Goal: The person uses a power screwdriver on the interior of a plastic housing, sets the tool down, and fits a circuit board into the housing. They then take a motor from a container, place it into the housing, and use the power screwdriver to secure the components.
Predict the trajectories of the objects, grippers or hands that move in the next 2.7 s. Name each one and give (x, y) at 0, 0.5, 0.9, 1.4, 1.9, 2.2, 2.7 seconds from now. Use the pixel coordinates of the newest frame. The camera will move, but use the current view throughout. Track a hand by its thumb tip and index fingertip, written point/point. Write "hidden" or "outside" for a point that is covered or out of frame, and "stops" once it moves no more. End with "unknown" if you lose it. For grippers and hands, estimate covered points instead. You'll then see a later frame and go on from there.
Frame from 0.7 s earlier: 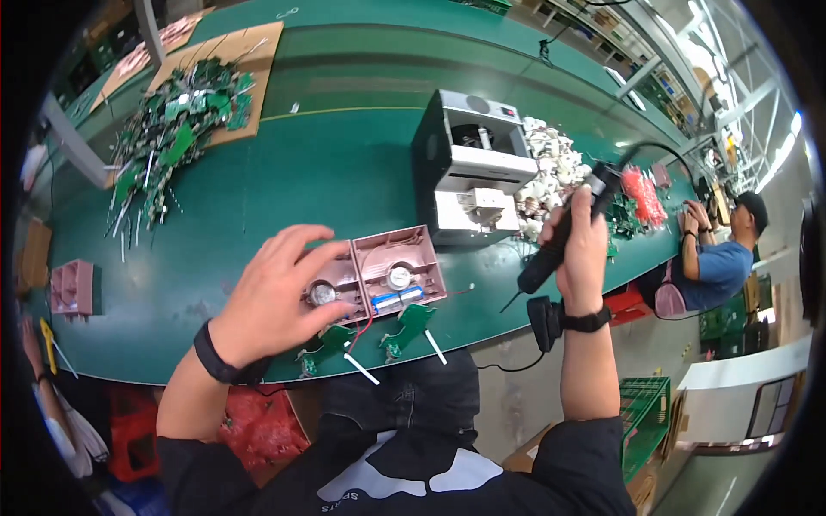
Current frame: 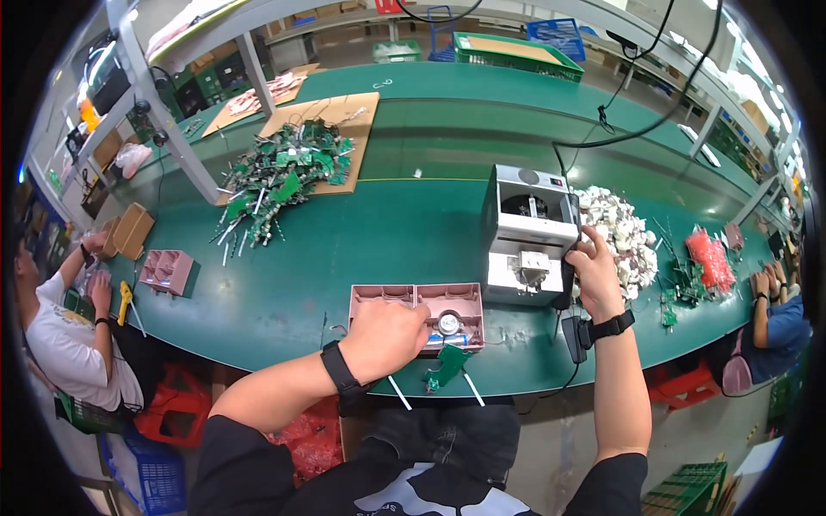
black power screwdriver: (569, 264) (564, 281) (562, 310) stops
pink housing with circuit board: (381, 307) (358, 258) (361, 152) (400, 145) (416, 135) stops
pink housing with circuit board: (449, 316) (419, 274) (415, 162) (442, 144) (457, 134) stops
left hand: (424, 330)/(420, 316) (384, 275)/(387, 270) (383, 163)/(385, 163) (417, 141)/(415, 142) (446, 191)/(448, 167) (204, 263)/(201, 261) (161, 275)/(159, 273)
right hand: (570, 253)/(580, 227) (572, 260)/(571, 231) (573, 343)/(575, 345) (510, 393)/(514, 395) (521, 385)/(527, 389) (524, 373)/(530, 380) (521, 379)/(527, 383)

